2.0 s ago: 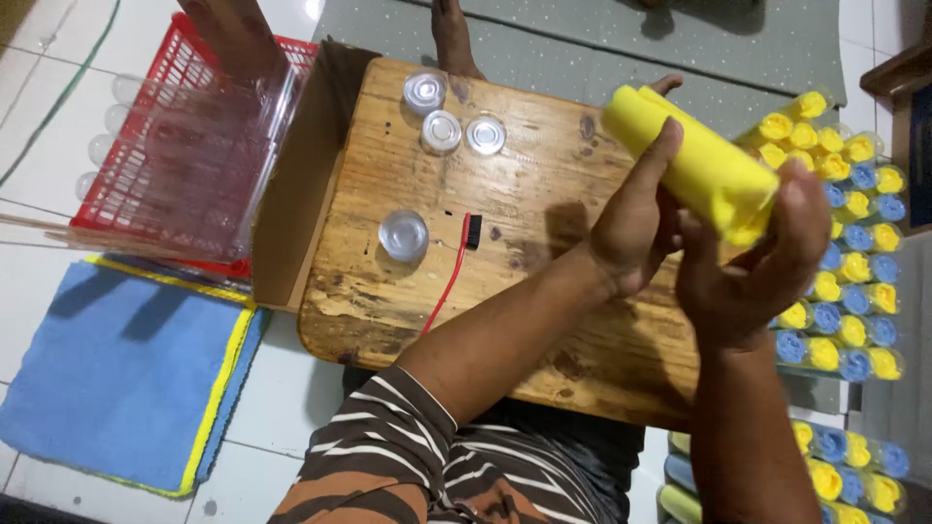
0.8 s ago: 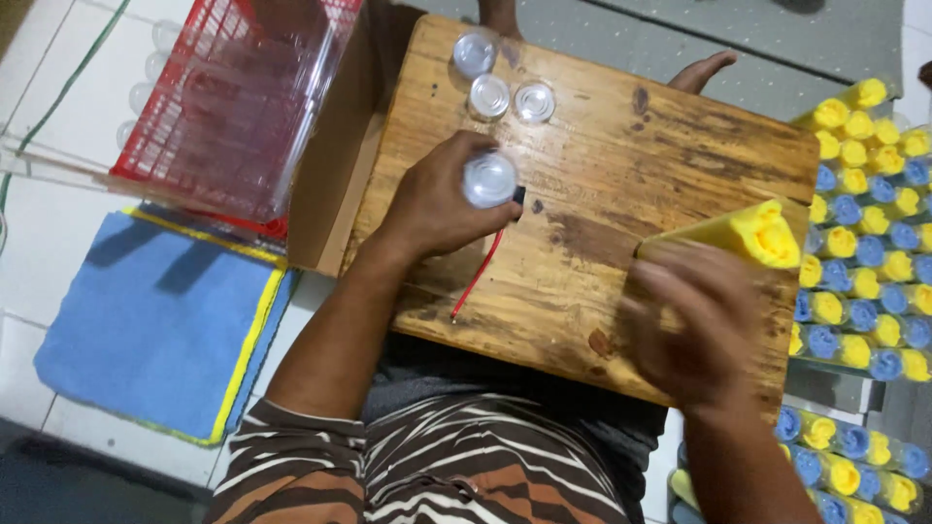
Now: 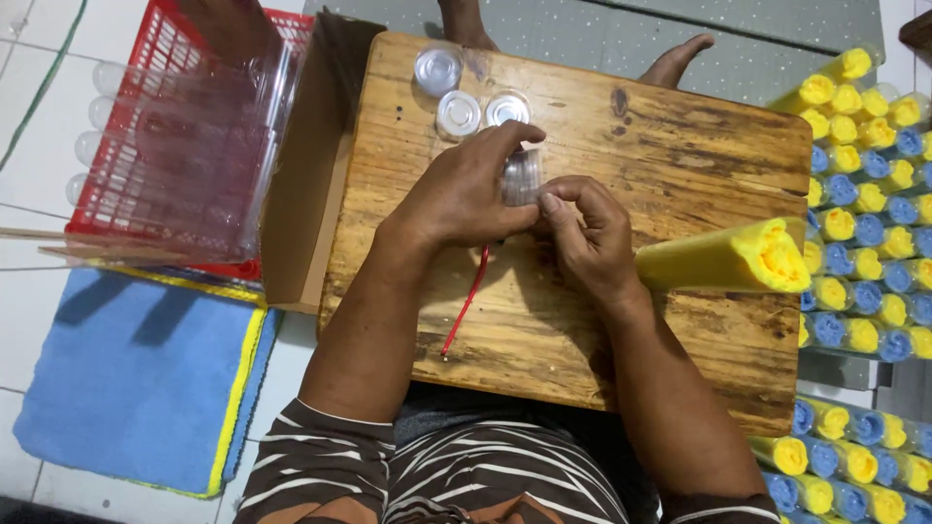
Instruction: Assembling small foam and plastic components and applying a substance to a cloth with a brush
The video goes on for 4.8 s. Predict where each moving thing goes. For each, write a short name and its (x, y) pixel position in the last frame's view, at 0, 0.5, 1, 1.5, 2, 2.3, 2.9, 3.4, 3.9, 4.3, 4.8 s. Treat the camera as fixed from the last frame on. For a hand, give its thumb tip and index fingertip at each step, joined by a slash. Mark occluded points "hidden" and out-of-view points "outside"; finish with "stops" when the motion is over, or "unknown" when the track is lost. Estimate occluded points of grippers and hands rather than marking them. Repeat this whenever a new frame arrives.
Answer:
clear tube with rolled yellow cloth: (721, 259) (721, 259) (721, 259) (721, 259) (721, 259) (721, 259) (721, 259) (721, 259) (721, 259) (721, 259) (740, 255)
stack of clear plastic lids: (521, 178) (533, 180) (541, 183) (540, 184) (507, 160) (494, 174) (483, 178) (475, 181) stops
single clear plastic lid: hidden hidden hidden hidden (590, 184) (575, 192) (542, 193) (555, 238) (688, 360) (849, 310) (806, 264)
left hand: (544, 218)/(543, 139) (542, 215)/(554, 147) (566, 217)/(564, 152) (570, 211)/(568, 149) (544, 191)/(519, 128) (516, 211)/(498, 158) (539, 163)/(552, 159) (534, 234)/(540, 237) (674, 372)/(664, 373) (769, 348)/(803, 205) (778, 311)/(829, 213)
right hand: (552, 197)/(545, 199) (566, 195)/(557, 195) (584, 186)/(575, 196) (590, 190)/(581, 199) (617, 179)/(600, 178) (605, 182)/(591, 184) (589, 196)/(577, 198) (531, 259)/(569, 221) (655, 390)/(702, 355) (818, 319)/(879, 275) (781, 295)/(815, 253)

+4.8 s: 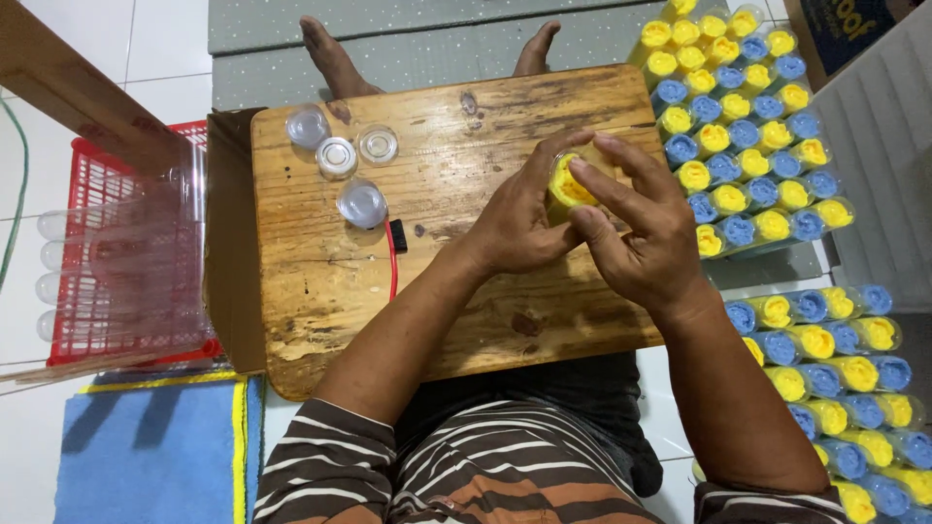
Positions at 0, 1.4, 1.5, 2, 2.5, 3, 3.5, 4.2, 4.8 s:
clear tube with rolled yellow cloth: (571, 186) (566, 196) (568, 196) (559, 198) (561, 200) (579, 197) (576, 210) (687, 316) outside
single clear plastic lid: (578, 173) (574, 184) (575, 186) (574, 186) (572, 187) (576, 188) (585, 206) (738, 336) outside
left hand: (595, 219)/(592, 130) (583, 219)/(579, 139) (585, 217)/(579, 141) (583, 219)/(572, 143) (581, 222)/(572, 146) (570, 229)/(589, 142) (557, 246)/(590, 175) (664, 335)/(721, 284) (858, 490)/(913, 456)
right hand: (575, 204)/(578, 163) (541, 225)/(579, 159) (542, 226)/(583, 158) (541, 227)/(581, 159) (540, 226)/(581, 160) (543, 222)/(586, 167) (551, 234)/(594, 196) (709, 354)/(799, 302) outside

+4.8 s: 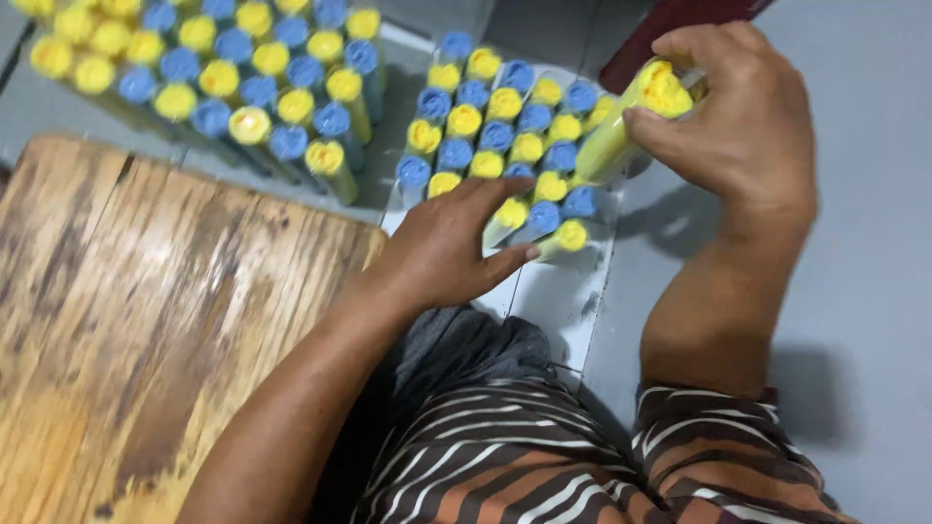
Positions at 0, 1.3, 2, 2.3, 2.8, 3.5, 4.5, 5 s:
clear tube with rolled yellow cloth: (629, 119) (627, 160) (622, 164) (617, 167) hidden hidden hidden hidden
left hand: (532, 250)/(529, 182) (477, 271)/(479, 233) (474, 278)/(479, 239) (474, 277)/(477, 242) (481, 320)/(477, 278) outside outside outside
right hand: (644, 118)/(657, 49) (627, 160)/(647, 133) (611, 159)/(631, 147) (631, 151)/(650, 139) (520, 78)/(520, 62) outside outside outside

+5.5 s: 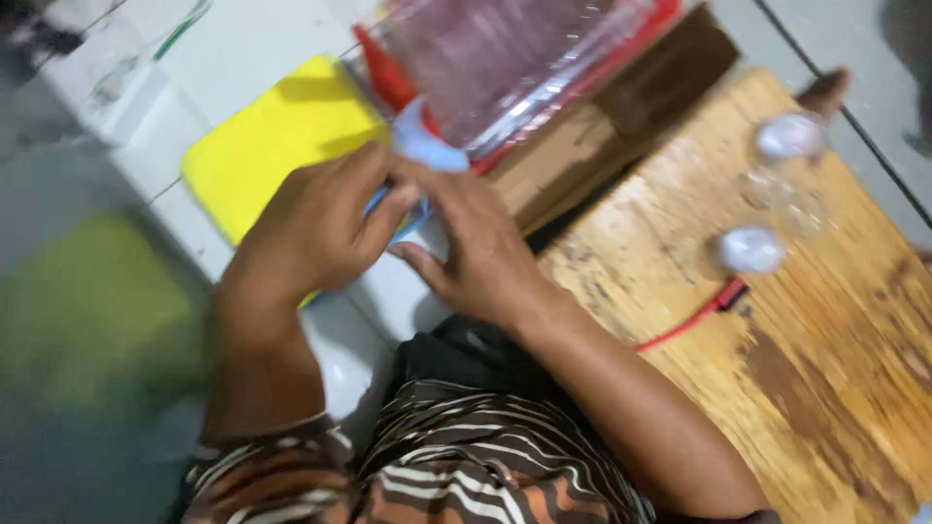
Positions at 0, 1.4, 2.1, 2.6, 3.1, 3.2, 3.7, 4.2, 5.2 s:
blue cloth: (418, 157) outside (817, 403) (874, 428) stops
red brush with black bristles: (690, 320) (690, 320) (690, 320) (690, 320) (690, 320) (715, 335) (778, 485) (724, 437) outside
left hand: (405, 194)/(396, 186) outside (895, 237)/(876, 234) (801, 353)/(801, 326) (694, 358)/(663, 338) (697, 380)/(666, 362) outside (705, 407)/(723, 391) (699, 405)/(713, 393)
right hand: (398, 251)/(408, 175) outside outside outside (870, 518)/(898, 507) outside (769, 512)/(730, 473) (727, 498)/(740, 457) outside

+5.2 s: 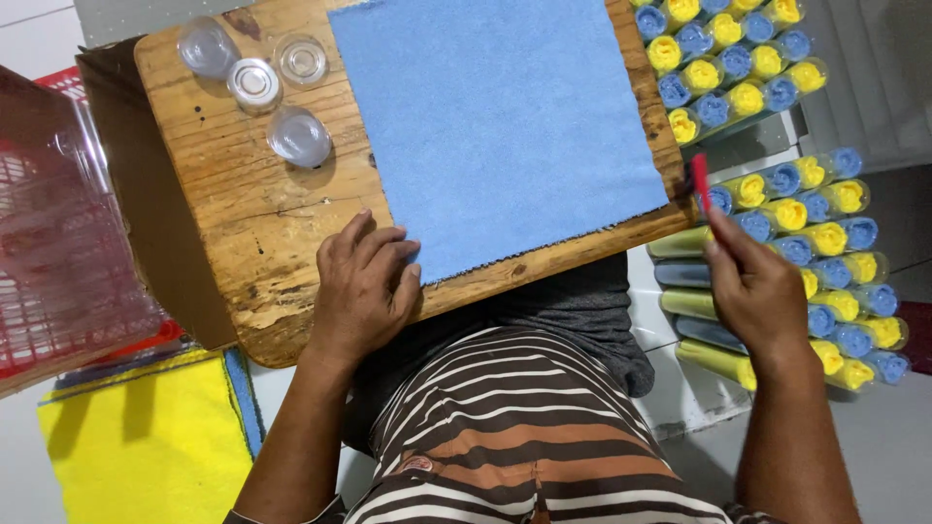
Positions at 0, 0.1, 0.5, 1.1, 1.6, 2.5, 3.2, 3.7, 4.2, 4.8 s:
red brush with black bristles: (705, 201) (678, 185) (458, 247) (663, 175) (514, 214) (465, 210) (481, 194) (535, 173) (526, 158) (597, 144)
left hand: (415, 269)/(414, 248) (422, 269)/(412, 247) (427, 275)/(414, 254) (426, 270)/(412, 251) (426, 272)/(411, 246) (428, 275)/(411, 231) (424, 249)/(408, 217) (424, 254)/(407, 218) (425, 255)/(403, 205) (426, 258)/(405, 205)
right hand: (713, 251)/(715, 210) (681, 243)/(682, 196) (499, 283)/(465, 256) (661, 228)/(660, 192) (544, 257)/(518, 230) (501, 249)/(467, 224) (524, 240)/(488, 202) (561, 223)/(526, 183) (551, 212)/(539, 185) (622, 199)/(596, 163)

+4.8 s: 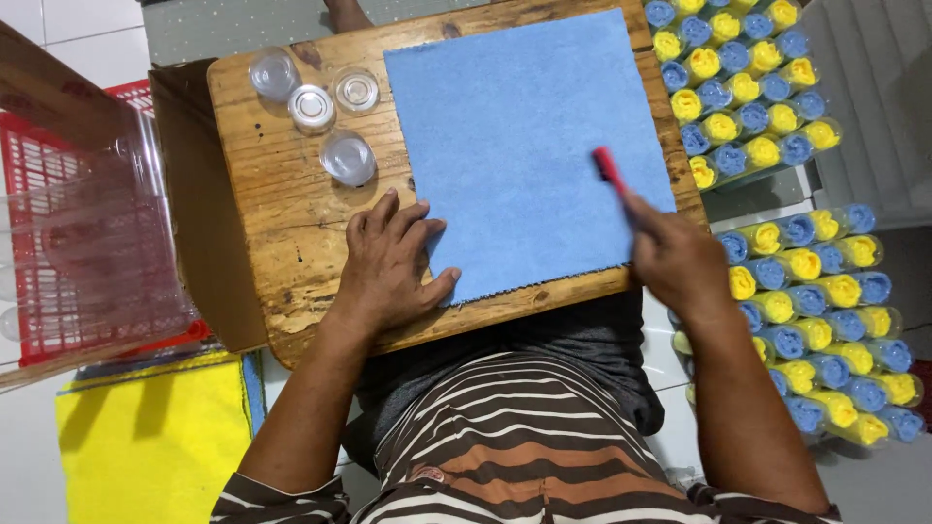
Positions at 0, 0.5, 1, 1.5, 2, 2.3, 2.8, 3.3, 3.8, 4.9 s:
red brush with black bristles: (619, 183) (474, 204) (626, 175) (471, 194) (615, 166) (644, 142) (483, 177) (668, 132) (476, 169) (506, 150)
left hand: (455, 276)/(440, 226) (454, 268)/(439, 214) (452, 265)/(436, 217) (439, 240)/(430, 209) (437, 238)/(428, 206) (432, 216)/(430, 193) (431, 227)/(427, 191) (435, 223)/(426, 181) (432, 223)/(418, 186) (433, 209)/(423, 174)
right hand: (645, 234)/(622, 199) (501, 244)/(482, 219) (648, 223)/(628, 189) (503, 232)/(479, 204) (639, 213)/(618, 181) (659, 192)/(651, 153) (514, 213)/(491, 190) (677, 175)/(673, 138) (511, 212)/(481, 178) (538, 192)/(513, 163)

